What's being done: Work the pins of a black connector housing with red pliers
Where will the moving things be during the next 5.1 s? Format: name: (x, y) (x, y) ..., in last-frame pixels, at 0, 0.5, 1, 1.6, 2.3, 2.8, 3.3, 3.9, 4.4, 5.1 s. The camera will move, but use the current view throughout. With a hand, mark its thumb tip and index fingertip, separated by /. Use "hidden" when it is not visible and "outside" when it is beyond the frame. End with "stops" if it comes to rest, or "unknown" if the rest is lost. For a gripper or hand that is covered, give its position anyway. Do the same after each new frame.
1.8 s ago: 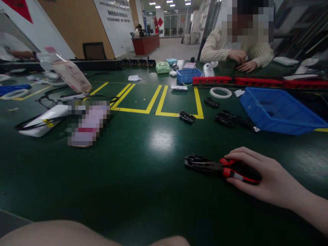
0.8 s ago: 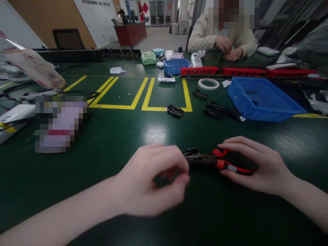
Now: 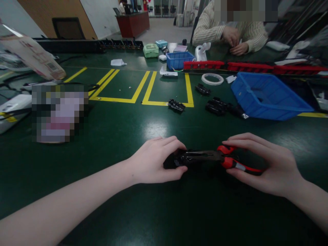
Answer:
red-handled needle-nose pliers: (225, 157) (223, 160) (220, 163) (222, 163) (224, 168) (224, 166) (224, 165) (225, 168) (222, 164) (224, 164)
black connector housing: (179, 159) (178, 160) (179, 160) (184, 162) (183, 168) (181, 169) (181, 170) (181, 168) (179, 167) (179, 166)
left hand: (184, 169)/(185, 153) (182, 170)/(185, 156) (186, 173)/(187, 154) (187, 175)/(188, 157) (188, 185)/(180, 166) (187, 185)/(178, 166) (185, 186)/(178, 168) (182, 180)/(180, 162) stops
right hand: (228, 165)/(224, 146) (227, 167)/(222, 149) (225, 170)/(219, 152) (225, 171)/(221, 153) (227, 175)/(222, 157) (227, 171)/(222, 152) (226, 167)/(223, 150) (231, 169)/(227, 154) (229, 168)/(224, 152) (230, 170)/(224, 151)

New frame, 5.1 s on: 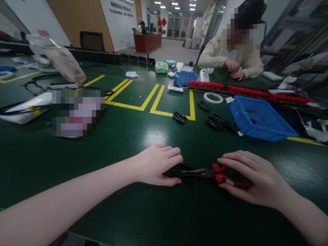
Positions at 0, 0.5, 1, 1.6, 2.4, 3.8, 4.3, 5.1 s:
black connector housing: (178, 172) (180, 171) (180, 170) (180, 168) (184, 169) (185, 174) stops
left hand: (180, 182)/(179, 166) (181, 180)/(178, 165) (182, 177)/(178, 164) (189, 179)/(189, 165) (184, 173)/(179, 176) (184, 168)/(182, 168) (184, 170)/(180, 170) (183, 171)/(180, 168)

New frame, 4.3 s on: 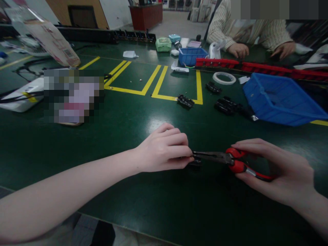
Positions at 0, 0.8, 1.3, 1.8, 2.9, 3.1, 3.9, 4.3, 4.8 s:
red-handled needle-nose pliers: (235, 160) (235, 161) (232, 161) (234, 164) (227, 154) (226, 146) (233, 142) stops
black connector housing: (193, 160) (191, 160) (187, 153) (185, 158) (183, 150) (183, 146) (187, 145) (183, 144) (183, 143)
left hand: (192, 156)/(186, 156) (191, 158)/(187, 155) (189, 166)/(190, 148) (195, 173)/(197, 147) (187, 159)/(187, 144) (183, 153)/(185, 140) (185, 153)/(182, 146) (185, 153)/(181, 145) (184, 148)/(181, 149)
right hand: (235, 169)/(234, 151) (234, 172)/(233, 152) (233, 172)/(231, 153) (235, 172)/(232, 152) (229, 164)/(230, 147) (228, 156)/(229, 139) (194, 153)/(187, 149) (185, 148)/(184, 149) (187, 155)/(183, 152)

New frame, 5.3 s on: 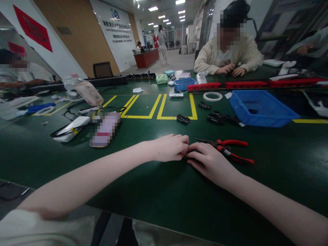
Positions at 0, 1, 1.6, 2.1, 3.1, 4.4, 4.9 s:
black connector housing: (187, 153) (187, 154) (185, 153) (186, 154) (182, 153) (184, 163) (184, 162)
small metal pin: hidden hidden hidden hidden hidden (191, 165) (197, 164)
left hand: (183, 157)/(183, 156) (180, 158)/(183, 155) (178, 159)/(180, 157) (184, 157)/(184, 157) (187, 169)/(187, 144) (193, 180)/(195, 156) (193, 178)/(194, 157)
right hand: (191, 160)/(186, 158) (191, 161)/(186, 158) (192, 158)/(186, 156) (190, 160)/(188, 156) (195, 151)/(193, 151) (198, 162)/(195, 163) (194, 162)/(192, 165)

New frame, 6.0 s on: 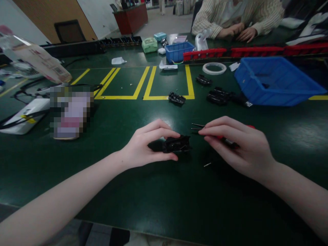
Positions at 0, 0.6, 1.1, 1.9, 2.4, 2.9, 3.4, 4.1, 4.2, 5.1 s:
red-handled needle-nose pliers: (231, 133) (231, 133) (231, 133) (231, 133) (231, 133) (231, 133) (221, 132) (213, 128) (212, 125) (209, 134)
black connector housing: (176, 144) (174, 146) (188, 154) (193, 171) (192, 170) (190, 167) (182, 148) (180, 142) (179, 140) (181, 146)
small metal pin: (208, 165) (208, 165) (207, 169) (207, 175) (204, 174) (214, 169) (222, 164) stops
left hand: (177, 161)/(180, 137) (179, 158)/(182, 138) (188, 167)/(190, 145) (203, 188)/(201, 156) (203, 186)/(203, 157) (198, 180)/(199, 157) (186, 158)/(186, 140) (186, 151)/(182, 137) (185, 148)/(182, 136) (189, 153)/(177, 145)
right hand: (208, 140)/(200, 137) (210, 160)/(200, 151) (219, 173)/(208, 177) (209, 168)/(207, 172) (207, 167)/(205, 171) (206, 169)/(202, 173) (222, 142)/(220, 119) (215, 124)/(205, 120) (213, 123)/(204, 120) (201, 145)/(205, 131)

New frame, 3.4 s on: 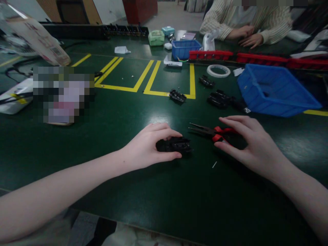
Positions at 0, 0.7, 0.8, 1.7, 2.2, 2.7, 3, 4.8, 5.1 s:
red-handled needle-nose pliers: (218, 134) (211, 130) (209, 126) (205, 136) (205, 136) (205, 138) (207, 137) (201, 138) (202, 138)
black connector housing: (177, 146) (176, 139) (175, 138) (176, 144) (177, 144) (175, 144) (176, 143) stops
left hand: (180, 156)/(182, 139) (181, 149)/(179, 135) (180, 146)/(179, 134) (183, 152)/(173, 143) stops
right hand: (217, 144)/(218, 121) (213, 126)/(204, 121) (211, 125)/(203, 121) (196, 145)/(202, 132) (201, 139)/(204, 135) (205, 134)/(202, 135) (206, 132)/(203, 135) (204, 130)/(205, 136) (203, 130)/(205, 136)

